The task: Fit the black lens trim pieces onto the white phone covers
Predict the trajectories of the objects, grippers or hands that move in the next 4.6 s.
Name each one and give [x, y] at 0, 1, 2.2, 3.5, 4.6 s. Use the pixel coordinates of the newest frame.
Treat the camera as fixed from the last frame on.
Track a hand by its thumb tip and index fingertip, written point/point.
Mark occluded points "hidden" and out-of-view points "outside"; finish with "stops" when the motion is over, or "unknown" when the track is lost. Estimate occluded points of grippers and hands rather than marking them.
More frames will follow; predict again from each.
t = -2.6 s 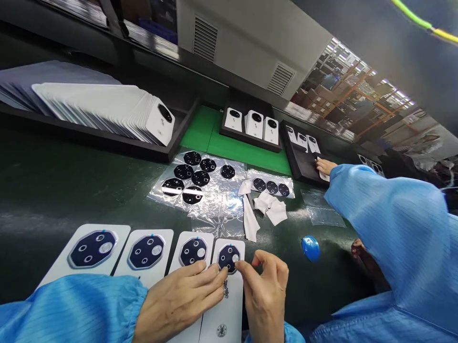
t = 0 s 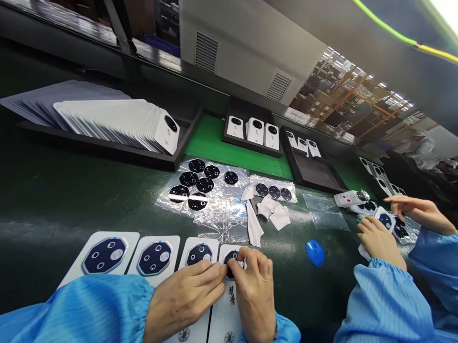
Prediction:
small black lens trim rings: hidden [249, 292] [211, 267] [196, 265] [200, 257]
left hand: [213, 283]/[221, 284] [174, 315]/[183, 318] [175, 290]/[185, 288] [176, 288]/[188, 286] [159, 277]/[180, 276]
right hand: [240, 261]/[230, 267] [251, 284]/[254, 292] [220, 260]/[213, 269] [206, 253]/[196, 265] [208, 251]/[202, 260]

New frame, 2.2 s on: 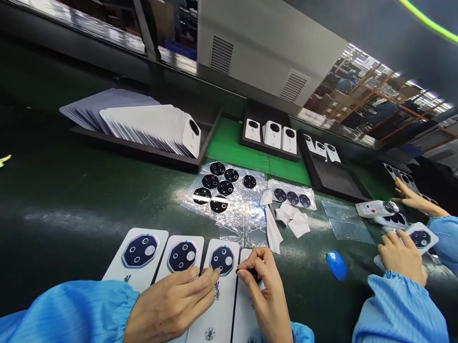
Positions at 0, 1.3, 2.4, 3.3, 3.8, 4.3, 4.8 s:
small black lens trim rings: [237, 272] [222, 269] [226, 261] hidden hidden [248, 248] [262, 285]
left hand: [207, 291]/[212, 289] [206, 290]/[215, 288] [193, 277]/[208, 277] [197, 279]/[208, 278] [197, 278]/[208, 279] [195, 278]/[208, 280] [207, 275]/[212, 277]
right hand: [244, 265]/[239, 274] [231, 258]/[222, 269] [232, 255]/[228, 263] [225, 248]/[218, 259] [226, 249]/[219, 261] [249, 245]/[244, 254] [274, 285]/[259, 278]

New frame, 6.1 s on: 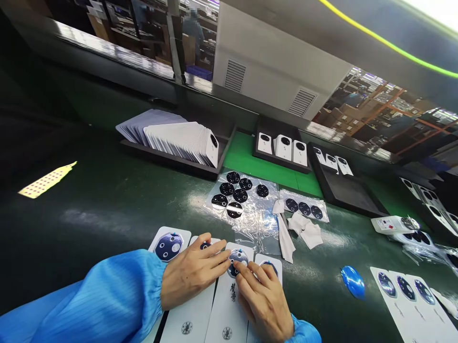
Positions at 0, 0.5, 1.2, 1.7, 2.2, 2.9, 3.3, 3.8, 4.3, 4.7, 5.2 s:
small black lens trim rings: hidden [258, 274] [230, 290] [207, 266] [198, 261] [197, 261] [231, 257] [220, 278] [195, 251] [199, 248] [212, 261]
left hand: [226, 260]/[231, 260] [210, 249]/[220, 256] [178, 276]/[190, 278] [180, 278]/[192, 278] [180, 276]/[193, 278] [180, 275]/[191, 280] [176, 274]/[187, 278] [172, 259]/[184, 266] [172, 269]/[185, 269] stops
right hand: [243, 280]/[233, 280] [263, 279]/[257, 279] [233, 284]/[231, 294] [214, 264]/[208, 269] [209, 252]/[200, 263] [208, 253]/[199, 264] [232, 250]/[230, 268] [220, 275]/[222, 280] [207, 245]/[196, 251] [206, 241]/[197, 249] [203, 241]/[196, 252]

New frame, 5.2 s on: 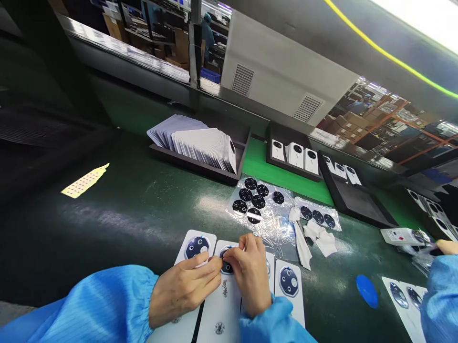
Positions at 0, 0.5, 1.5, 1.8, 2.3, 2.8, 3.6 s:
small black lens trim rings: [245, 267] [265, 284] [216, 270] [198, 256] [197, 249] [192, 252] [211, 255]
left hand: [213, 273]/[219, 274] [184, 265]/[194, 272] [176, 270]/[186, 271] [176, 271]/[187, 270] [177, 272]/[188, 269] [178, 272]/[187, 269] [181, 263]/[187, 270]
right hand: [232, 247]/[227, 258] [264, 283]/[262, 283] [220, 264]/[217, 274] [205, 254]/[197, 259] [204, 243]/[195, 250] [200, 243]/[194, 254] [214, 249]/[212, 260]

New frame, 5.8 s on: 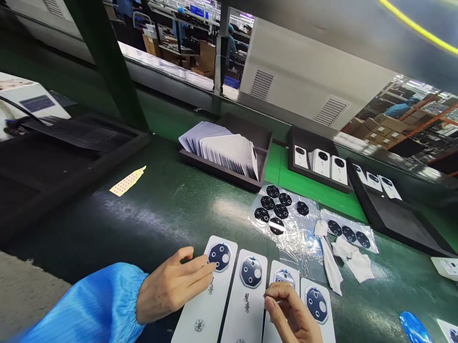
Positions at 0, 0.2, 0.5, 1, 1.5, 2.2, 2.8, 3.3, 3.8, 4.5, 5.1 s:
small black lens trim rings: hidden [254, 293] [231, 270] [220, 263] [218, 260] [250, 252] [249, 293] [228, 268] hidden hidden [257, 257]
left hand: [207, 273]/[213, 276] [207, 275]/[213, 279] [206, 280]/[212, 280] [204, 280]/[210, 280] [206, 279]/[210, 281] [206, 279]/[211, 281] [201, 266]/[209, 268] [200, 267]/[210, 267] [201, 266]/[209, 268] [200, 267]/[208, 270] [200, 271]/[210, 272]

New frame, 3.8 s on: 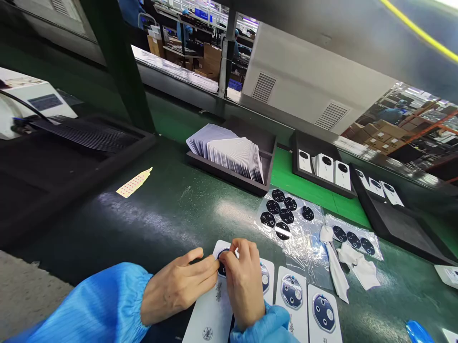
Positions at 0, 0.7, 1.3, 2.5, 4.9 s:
small black lens trim rings: hidden hidden [268, 263] hidden [242, 196]
left hand: [212, 273]/[218, 274] [212, 274]/[217, 276] [213, 278]/[220, 278] [204, 254]/[212, 259] [230, 246]/[239, 251]
right hand: [230, 251]/[221, 259] [232, 250]/[225, 257] [269, 263]/[264, 273] [228, 194]/[228, 189] unknown

